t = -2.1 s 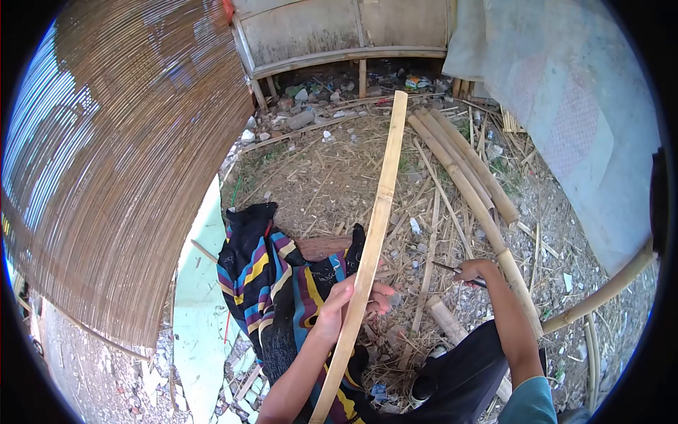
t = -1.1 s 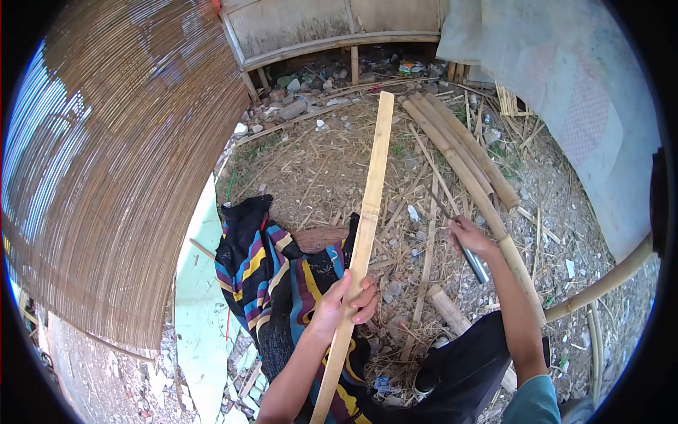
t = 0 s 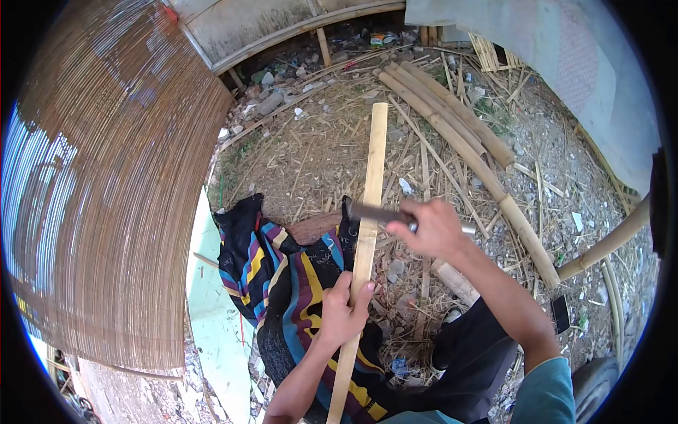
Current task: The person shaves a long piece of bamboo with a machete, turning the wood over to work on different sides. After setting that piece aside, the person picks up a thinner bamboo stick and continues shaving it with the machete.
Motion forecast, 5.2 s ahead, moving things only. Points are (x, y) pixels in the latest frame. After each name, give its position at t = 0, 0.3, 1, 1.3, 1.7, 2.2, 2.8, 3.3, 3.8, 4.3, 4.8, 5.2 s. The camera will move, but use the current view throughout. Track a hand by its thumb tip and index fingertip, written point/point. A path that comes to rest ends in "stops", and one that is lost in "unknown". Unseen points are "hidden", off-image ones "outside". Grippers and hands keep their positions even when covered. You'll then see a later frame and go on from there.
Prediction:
flat bamboo strip: (362, 265) (364, 267) (354, 264) (343, 269) (332, 271) (346, 286) (346, 282) (380, 288) (362, 283) (388, 292) (374, 279) (368, 277)
machete with metal handle: (408, 220) (403, 236) (399, 235) (387, 250) (386, 250) (384, 262) (382, 256) (421, 177) (398, 261) (438, 160) (450, 181) (399, 232)
left hand: (368, 279)/(361, 287) (372, 279)/(367, 287) (363, 277)/(362, 282) (322, 260)/(349, 267) (322, 253)/(341, 259) (348, 273)/(360, 282) (338, 272)/(358, 285) (376, 283)/(387, 300) (359, 271)/(371, 280) (386, 296)/(391, 308) (371, 278)/(383, 286) (356, 271)/(375, 270)
right hand: (386, 229)/(404, 217) (382, 249)/(401, 232) (382, 245)/(395, 229) (373, 263)/(387, 243) (370, 265)/(383, 243) (366, 279)/(389, 253) (358, 280)/(384, 253) (403, 174)/(422, 177) (382, 279)/(402, 255) (422, 157)/(442, 170) (438, 174)/(447, 181) (384, 237)/(402, 228)

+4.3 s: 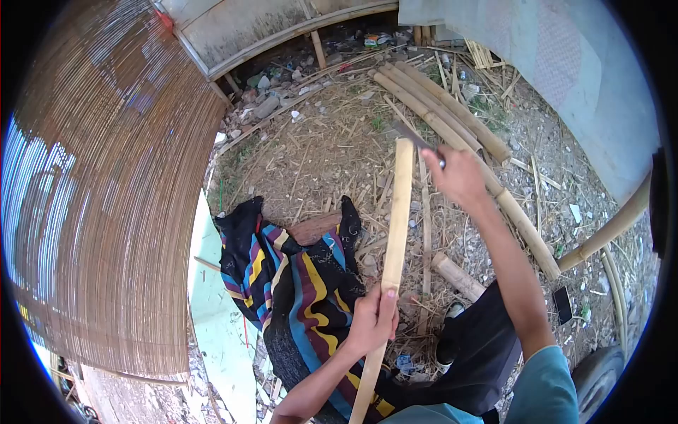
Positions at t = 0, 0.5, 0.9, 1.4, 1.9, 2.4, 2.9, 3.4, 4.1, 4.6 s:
flat bamboo strip: (391, 284) (376, 272) (370, 270) (353, 278) (342, 280) (345, 281) (354, 281) (359, 282) (348, 277) (341, 278)
machete with metal handle: (434, 155) (446, 175) (399, 225) (377, 255) (360, 259) (361, 261) (374, 258) (391, 211) (394, 230) (376, 288)
left hand: (389, 288)/(394, 300) (374, 271)/(386, 279) (358, 264)/(377, 263) (350, 265)/(360, 272) (340, 267)/(348, 273) (341, 267)/(351, 280) (353, 267)/(361, 278) (360, 279)/(370, 289) (330, 259)/(352, 283) (330, 256)/(345, 285)
right hand: (419, 153)/(438, 165) (435, 169)/(443, 175) (384, 230)/(402, 221) (361, 270)/(380, 249) (345, 274)/(362, 253) (349, 276)/(365, 256) (359, 274)/(378, 253) (373, 219)/(396, 212) (383, 241)/(399, 231) (361, 310)/(383, 276)

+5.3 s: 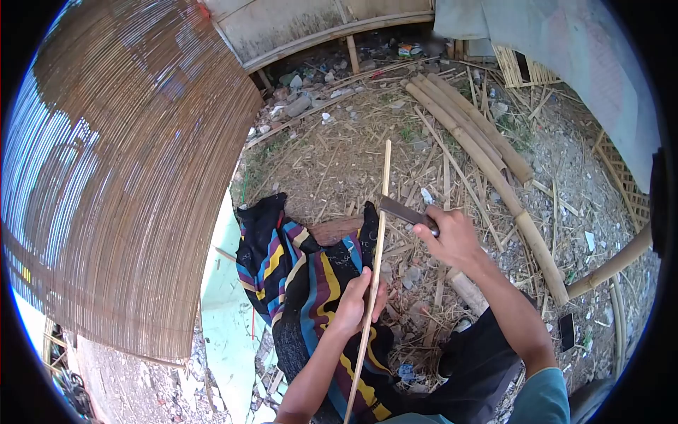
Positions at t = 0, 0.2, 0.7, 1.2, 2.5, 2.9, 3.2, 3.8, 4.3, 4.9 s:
flat bamboo strip: (375, 281) (378, 280) (394, 291) (386, 282) (377, 280) (379, 279) (387, 288) (382, 288) (384, 286) (376, 297)
machete with metal handle: (424, 222) (410, 254) (440, 189) (424, 249) (415, 253) (410, 259) (428, 191) (443, 194) (448, 222) (445, 228)
left hand: (362, 263)/(378, 290) (377, 269)/(387, 289) (392, 280)/(394, 297) (400, 289)/(394, 295) (381, 288)/(390, 284) (384, 289)/(388, 288) (392, 299)/(393, 298) (387, 297)/(390, 295) (393, 288)/(393, 296) (387, 271)/(387, 288)
right hand: (412, 226)/(429, 220) (395, 267)/(415, 242) (426, 192)/(445, 196) (410, 257)/(429, 241) (402, 258)/(419, 247) (392, 272)/(412, 252) (413, 193)/(435, 200) (436, 187)/(446, 200) (422, 221)/(444, 218) (424, 229)/(440, 221)

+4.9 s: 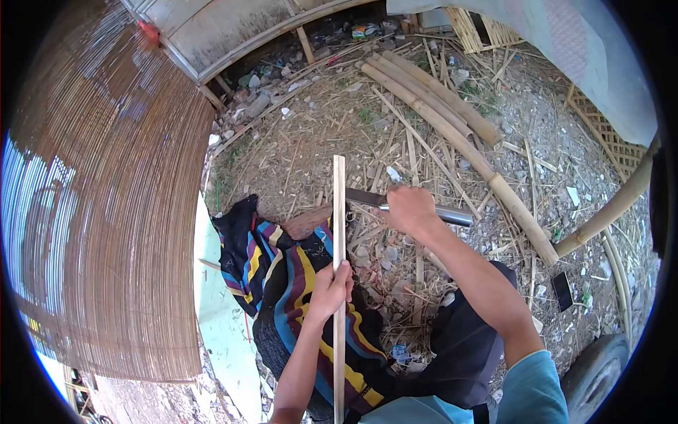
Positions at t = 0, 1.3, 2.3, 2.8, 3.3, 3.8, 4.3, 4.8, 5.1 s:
flat bamboo strip: (339, 286) (230, 187) (256, 215) (215, 265) (236, 284) (272, 279) (275, 276) (265, 281) (264, 282)
machete with metal handle: (403, 207) (400, 177) (407, 174) (394, 198) (300, 278) (345, 258) (329, 268) (313, 307) (333, 256)
left hand: (345, 258)/(350, 276) (214, 149)/(234, 135) (249, 195)/(254, 193) (150, 304)/(185, 292) (179, 323)/(216, 321) (199, 338)/(239, 335) (199, 340)/(238, 336) (200, 335)/(241, 338) (197, 327)/(233, 333)
right hand: (379, 211)/(397, 200) (391, 181)/(410, 175) (399, 177)/(418, 172) (393, 205)/(396, 187) (301, 296)/(303, 271) (346, 268)/(351, 254) (332, 278)/(340, 268) (315, 312)/(316, 296) (337, 266)/(343, 257)

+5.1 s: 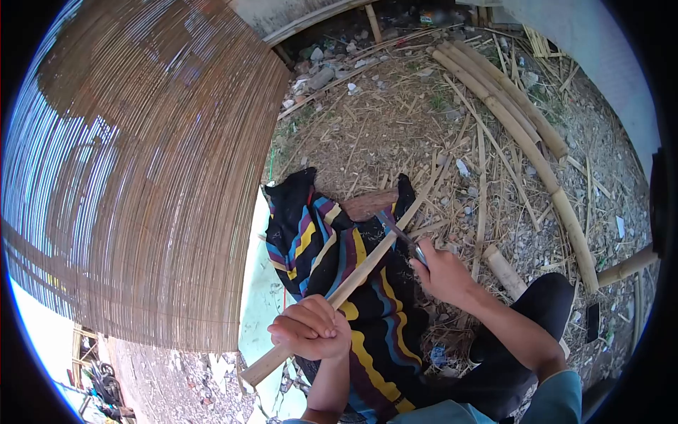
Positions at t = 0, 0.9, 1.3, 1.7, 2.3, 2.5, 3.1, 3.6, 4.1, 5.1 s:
flat bamboo strip: (358, 276) (363, 271) (352, 263) (354, 259) (328, 264) (326, 270) (350, 272) (362, 264) (355, 255) (352, 277)
machete with metal handle: (414, 249) (383, 288) (431, 255) (397, 274) (371, 270) (374, 275) (406, 251) (427, 240) (410, 248) (389, 279)
left hand: (263, 324)/(308, 333) (255, 325)/(299, 327) (239, 315)/(285, 317) (251, 325)/(282, 311) (226, 296)/(260, 309) (231, 299)/(267, 311) (250, 319)/(288, 326) (250, 319)/(288, 327) (235, 311)/(274, 317) (254, 321)/(292, 330)
right hand: (418, 260)/(425, 251) (388, 293)/(397, 281) (427, 261)/(436, 253) (395, 280)/(404, 269) (370, 277)/(381, 270) (374, 282)/(384, 275) (407, 261)/(417, 255) (424, 238)/(433, 232) (408, 257)/(417, 250) (391, 284)/(403, 274)

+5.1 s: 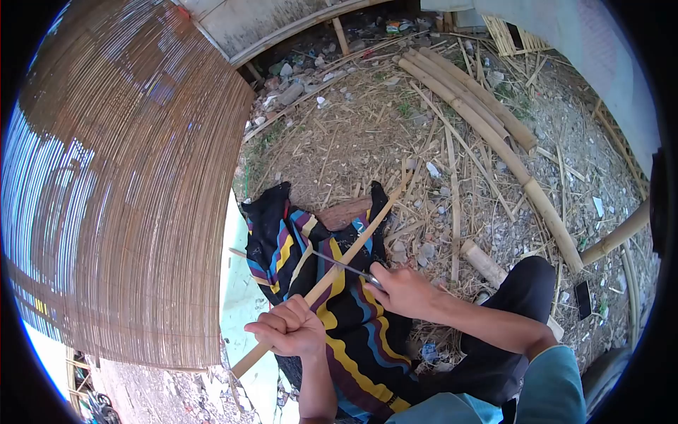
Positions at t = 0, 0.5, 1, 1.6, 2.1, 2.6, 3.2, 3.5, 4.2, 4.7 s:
flat bamboo strip: (331, 276) (332, 280) (329, 270) (316, 276) (318, 293) (321, 289) (313, 280) (310, 282) (335, 255) (315, 262)
machete with metal handle: (368, 278) (377, 274) (391, 263) (392, 251) (396, 248) (391, 256) (393, 243) (398, 234) (416, 214) (447, 269)
left hand: (242, 324)/(279, 332) (253, 329)/(291, 335) (251, 327)/(291, 333) (261, 332)/(290, 334) (284, 344)/(311, 342) (286, 335)/(313, 337) (261, 324)/(295, 329) (248, 318)/(283, 330) (236, 320)/(274, 328) (227, 311)/(266, 325)
right hand: (370, 282)/(380, 272) (373, 278)/(384, 267) (389, 263)/(398, 254) (386, 256)/(395, 248) (392, 255)/(402, 246) (389, 264)/(398, 256) (391, 243)/(400, 235) (396, 237)/(403, 229) (414, 217)/(421, 209) (437, 260)/(444, 259)

